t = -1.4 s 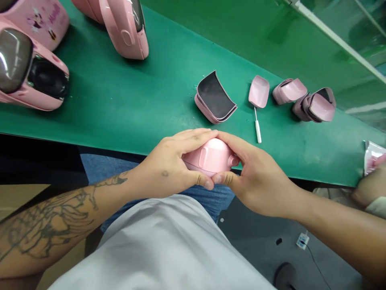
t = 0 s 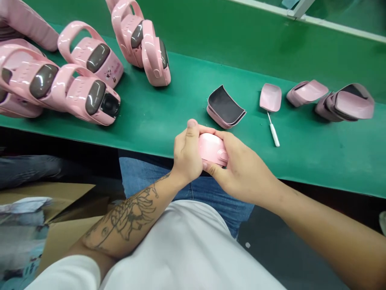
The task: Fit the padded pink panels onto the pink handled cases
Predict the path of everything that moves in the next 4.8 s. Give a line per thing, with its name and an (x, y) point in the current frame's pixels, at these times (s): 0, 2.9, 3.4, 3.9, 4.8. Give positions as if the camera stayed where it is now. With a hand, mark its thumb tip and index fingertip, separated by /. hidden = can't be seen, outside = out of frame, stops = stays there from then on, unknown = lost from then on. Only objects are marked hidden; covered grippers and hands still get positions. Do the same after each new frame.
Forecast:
pink handled case: (211, 151) hidden (260, 9) (274, 26) (274, 26)
pink handled case: (156, 56) (156, 56) (141, 36) (154, 57) (159, 65)
pink panel with black padding: (226, 106) (226, 106) (226, 106) (226, 106) (238, 44)

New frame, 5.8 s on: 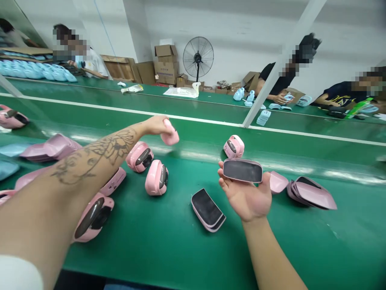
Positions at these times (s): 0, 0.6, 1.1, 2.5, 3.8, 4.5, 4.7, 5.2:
pink handled case: (169, 134) (195, 252) (154, 276) outside (180, 287) outside outside outside
pink panel with black padding: (242, 171) (234, 230) (209, 267) outside outside outside outside outside
left hand: (172, 110)/(169, 108) (163, 255)/(185, 231) (142, 287)/(169, 270) outside/(173, 263) outside/(189, 273) outside/(183, 271) outside/(178, 271) outside/(176, 270)
right hand: (270, 169)/(233, 160) (264, 263)/(221, 215) outside/(209, 242) outside outside/(186, 275) outside/(184, 287) outside outside

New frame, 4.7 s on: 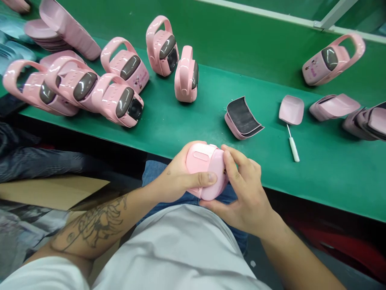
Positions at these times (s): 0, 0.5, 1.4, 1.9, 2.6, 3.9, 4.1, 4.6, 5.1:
pink handled case: (204, 170) (205, 172) (204, 167) (206, 162) (209, 160) (213, 133) (215, 141) (226, 140) (218, 125)
pink panel with black padding: (217, 175) (215, 178) (216, 170) (218, 166) (221, 164) (208, 148) (210, 159) (214, 166) (212, 145)
left hand: (219, 176)/(209, 148) (218, 187)/(206, 148) (223, 161)/(211, 147) (231, 152)/(218, 143) (235, 150)/(224, 143) (200, 154)/(194, 112) (204, 149)/(200, 113) (200, 154)/(203, 118) (170, 100)/(206, 117)
right hand: (199, 200)/(224, 149) (198, 205)/(223, 154) (200, 200)/(222, 142) (201, 192)/(221, 136) (208, 191)/(223, 135) (238, 151)/(217, 126) (234, 153)/(229, 124) (243, 160)/(232, 132) (260, 134)/(228, 115)

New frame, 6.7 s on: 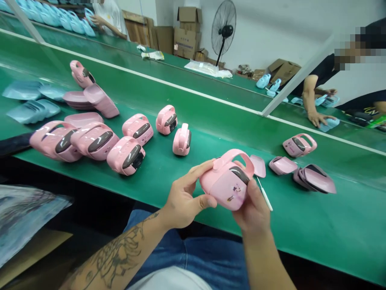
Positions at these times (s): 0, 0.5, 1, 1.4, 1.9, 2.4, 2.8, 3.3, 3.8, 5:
pink handled case: (227, 181) (243, 127) (255, 134) stops
pink handled case: (182, 141) (182, 141) (182, 141) (182, 141) (188, 147) (190, 196) (181, 207) (186, 214) (190, 212) (191, 219)
pink panel with black padding: (231, 192) (238, 130) hidden hidden hidden hidden hidden hidden hidden hidden
pink panel with black padding: (228, 170) (228, 170) (233, 162) (229, 179) (246, 177) (231, 190) (211, 210) (197, 218) (199, 215) (199, 225)
left hand: (219, 196)/(214, 160) (213, 159)/(211, 154) (231, 145)/(231, 149) (235, 162)/(242, 148) (195, 153)/(189, 143) (192, 203)/(194, 201) (184, 196)/(189, 192) (191, 210)/(193, 199) (202, 216)/(200, 195) (205, 221)/(196, 192)
right hand: (251, 172)/(236, 162) (246, 120)/(251, 120) (264, 140)/(236, 153) (247, 160)/(215, 166) (274, 181)/(240, 161) (257, 201)/(233, 174) (205, 246)/(216, 186) (191, 243)/(204, 195) (184, 252)/(205, 196) (185, 249)/(207, 207)

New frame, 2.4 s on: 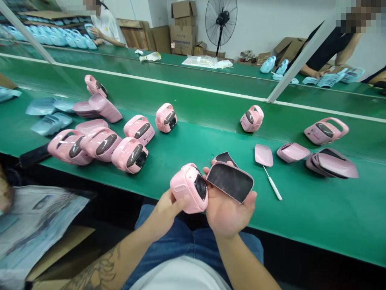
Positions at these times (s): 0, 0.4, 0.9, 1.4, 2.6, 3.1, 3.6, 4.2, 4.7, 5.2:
pink handled case: (189, 189) (181, 200) (186, 207) (189, 205) (190, 211) (193, 196) (201, 197) (201, 198) (201, 197) (200, 188)
pink panel with black padding: (230, 181) (211, 202) (198, 210) (199, 207) (200, 216) (201, 197) (200, 207) (199, 214) (198, 213) (199, 201)
left hand: (190, 195)/(194, 194) (182, 190)/(189, 186) (189, 203)/(194, 192) (200, 207)/(200, 188) (203, 212)/(196, 186) (195, 198)/(193, 175) (198, 210)/(191, 174) (191, 204)/(195, 177) (185, 201)/(194, 180) (171, 171)/(194, 174)
right hand: (257, 190)/(230, 165) (203, 236)/(214, 178) (193, 234)/(201, 187) (186, 242)/(202, 188) (187, 239)/(203, 198) (195, 226)/(218, 181) (221, 195)/(210, 183) (219, 208)/(209, 185) (219, 211)/(211, 185) (229, 185)/(209, 176)

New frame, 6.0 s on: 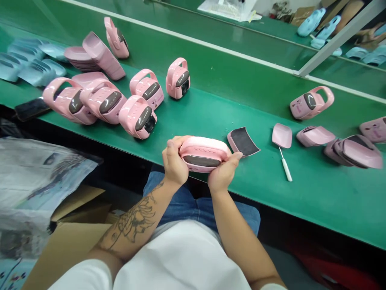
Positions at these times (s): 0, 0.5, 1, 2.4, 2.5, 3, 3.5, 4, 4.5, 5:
pink handled case: (204, 155) (208, 162) (212, 161) (210, 165) (209, 160) (213, 162) (214, 155) (212, 164) (214, 165) (208, 151)
pink panel with black padding: (201, 168) (199, 170) (205, 169) hidden hidden hidden hidden hidden (212, 176) (201, 156)
left hand: (167, 139)/(192, 138) (195, 152)/(206, 148) (211, 176)/(208, 141) (216, 178)/(213, 150) (214, 175)/(212, 150) (204, 129)/(216, 151) (200, 136)/(214, 147) (213, 170)/(212, 142) (217, 185)/(216, 151) (195, 139)/(198, 132)
right hand: (239, 152)/(212, 141) (206, 169)/(220, 149) (215, 171)/(228, 149) (208, 173)/(201, 153) (207, 171)/(201, 153) (207, 174)/(215, 169) (206, 169)/(211, 159) (210, 177)/(213, 152) (216, 178)/(213, 152) (215, 158)/(231, 133)

